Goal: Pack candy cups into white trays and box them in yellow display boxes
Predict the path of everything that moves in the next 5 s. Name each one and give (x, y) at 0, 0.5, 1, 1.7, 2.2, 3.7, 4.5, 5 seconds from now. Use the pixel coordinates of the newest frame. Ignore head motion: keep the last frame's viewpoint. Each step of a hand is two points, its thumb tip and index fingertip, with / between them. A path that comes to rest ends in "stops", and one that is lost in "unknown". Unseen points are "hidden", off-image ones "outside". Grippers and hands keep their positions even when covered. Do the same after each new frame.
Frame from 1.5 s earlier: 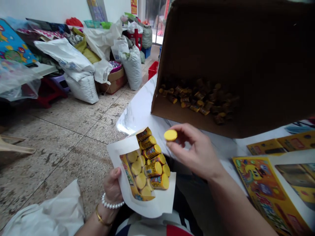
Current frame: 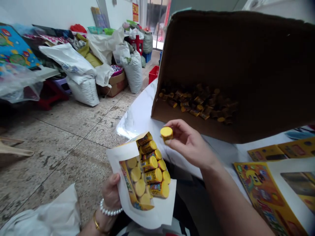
yellow display box with window lid: (142, 178) (141, 176) (142, 178) (143, 177) hidden (144, 132) (144, 130) (147, 132)
yellow-lidded candy cup: (167, 134) (145, 149) (146, 152) hidden hidden hidden hidden hidden
yellow-lidded candy cup: hidden hidden hidden hidden hidden (165, 146) (157, 148) (158, 149)
yellow-lidded candy cup: hidden hidden hidden hidden hidden hidden (160, 128) (152, 138)
left hand: (120, 174)/(127, 163) (118, 171)/(122, 165) (118, 172)/(126, 164) (117, 163)/(134, 159) unknown
right hand: (166, 140)/(164, 128) (147, 151)/(154, 154) (201, 117)/(204, 116) (141, 144)/(145, 142) (191, 113)/(192, 109) (166, 147)/(164, 139) (159, 132)/(154, 127) (188, 104)/(189, 105)

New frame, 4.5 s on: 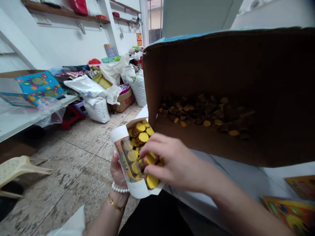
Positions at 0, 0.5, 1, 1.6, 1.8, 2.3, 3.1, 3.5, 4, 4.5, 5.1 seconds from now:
yellow display box with window lid: (137, 157) (141, 158) (142, 158) (141, 160) (137, 162) (143, 160) (144, 164) (145, 162) (145, 164) (146, 166) (152, 156)
yellow-lidded candy cup: (152, 180) (153, 181) (153, 180) (153, 183) (151, 184) (154, 183) (155, 187) (154, 186) (152, 188) (157, 188) (164, 169)
yellow-lidded candy cup: (149, 159) (146, 166) (146, 165) (148, 166) (149, 166) (150, 167) (151, 170) (151, 169) (149, 170) (153, 170) (159, 157)
yellow-lidded candy cup: hidden hidden hidden (147, 138) (137, 154) (145, 154) (147, 157) (147, 155) (145, 156) (150, 155) (152, 148)
yellow-lidded candy cup: hidden hidden hidden hidden hidden (176, 128) (145, 130) (146, 129) (145, 130) hidden hidden
left hand: (116, 150)/(130, 140) (117, 150)/(131, 140) (117, 151)/(131, 140) (120, 152)/(130, 142) (119, 153)/(128, 144) (119, 152)/(134, 143) (121, 153)/(133, 144) (122, 153)/(137, 144) (121, 152)/(136, 143) (124, 151)/(138, 145) (129, 158)/(138, 152)
right hand: (147, 164)/(141, 158) (189, 119)/(191, 120) unknown

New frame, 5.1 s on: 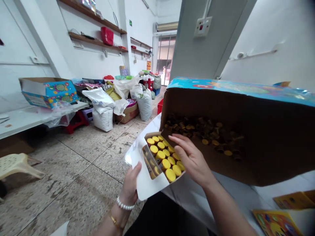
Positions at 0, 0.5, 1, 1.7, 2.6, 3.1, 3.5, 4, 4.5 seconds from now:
yellow display box with window lid: (160, 163) (177, 185) (180, 193) (184, 190) (180, 191) (184, 171) (181, 171) stops
yellow-lidded candy cup: (170, 175) (200, 193) (204, 190) (203, 187) (201, 185) hidden hidden hidden hidden
yellow-lidded candy cup: (166, 165) (189, 182) (192, 185) (193, 184) (190, 179) hidden hidden hidden hidden
yellow-lidded candy cup: (160, 156) (180, 172) (181, 178) (183, 177) (180, 177) hidden hidden hidden hidden
yellow-lidded candy cup: (150, 142) (163, 158) (161, 173) (164, 176) (160, 175) hidden hidden hidden hidden
left hand: (142, 162)/(147, 158) (161, 197)/(169, 198) outside (166, 164)/(160, 146) (165, 160)/(167, 158) (164, 173)/(159, 140) (169, 158)/(170, 152) (167, 154)/(170, 147) (175, 162)/(173, 151)
right hand: (174, 149)/(168, 139) (222, 172)/(213, 162) (209, 173)/(204, 165) (197, 169)/(202, 159) (205, 175)/(198, 167) (203, 181)/(200, 167) (203, 172)/(200, 160) (196, 167)/(195, 154) (196, 170)/(196, 159)

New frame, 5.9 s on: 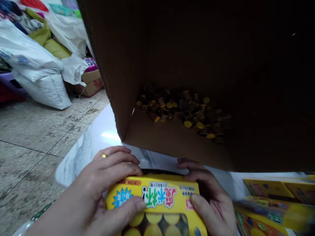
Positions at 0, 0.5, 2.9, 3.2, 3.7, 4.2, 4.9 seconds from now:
yellow display box with window lid: (155, 208) (150, 220) outside hidden hidden hidden hidden
yellow display box with window lid: (271, 220) (271, 220) (271, 220) (271, 220) (257, 226) (206, 201) (160, 221)
left hand: (137, 194)/(144, 171) (147, 179)/(152, 190) unknown
right hand: (189, 189)/(185, 177) (186, 186)/(186, 177) outside unknown

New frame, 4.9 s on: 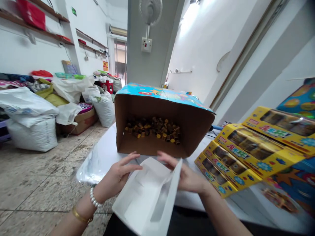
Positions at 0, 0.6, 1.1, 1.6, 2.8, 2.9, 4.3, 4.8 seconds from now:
yellow display box with window lid: (148, 195) (123, 165) (118, 175) (133, 162) (124, 163) (121, 161) (135, 153) (132, 151)
yellow-lidded candy cup: hidden hidden hidden hidden hidden hidden (139, 150) (134, 156)
left hand: (129, 167)/(142, 168) (113, 171)/(87, 152) (113, 171)/(100, 158) (122, 172)/(119, 166) (112, 164)/(114, 161) (107, 163)/(114, 158) (115, 170)/(117, 167) unknown
right hand: (166, 187)/(158, 162) (118, 195)/(123, 180) (118, 210)/(123, 185) (150, 152)/(149, 146) (148, 159)/(138, 158) (146, 160)/(136, 158) (140, 153)/(138, 152) (136, 144)/(135, 146)

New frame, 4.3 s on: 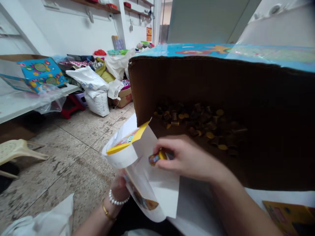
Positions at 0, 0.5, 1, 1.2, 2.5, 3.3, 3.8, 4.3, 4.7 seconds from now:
yellow display box with window lid: (144, 172) (140, 166) (137, 160) (137, 169) (141, 168) (145, 170) (143, 169) (144, 169) (146, 168)
yellow-lidded candy cup: (158, 157) (151, 160) (146, 161) (146, 169) (150, 171) stops
yellow-lidded candy cup: hidden hidden (170, 125) (167, 130) (148, 161) stops
yellow-lidded candy cup: hidden hidden hidden hidden hidden (149, 138) (144, 144) (145, 144) (147, 143)
right hand: (157, 162)/(156, 160) (158, 143)/(157, 143) (170, 132)/(167, 124) (144, 163)/(145, 163) (187, 130)/(189, 129) (145, 144)/(151, 137) (183, 131)/(179, 130) (173, 131)/(175, 125) (152, 138)/(158, 142)

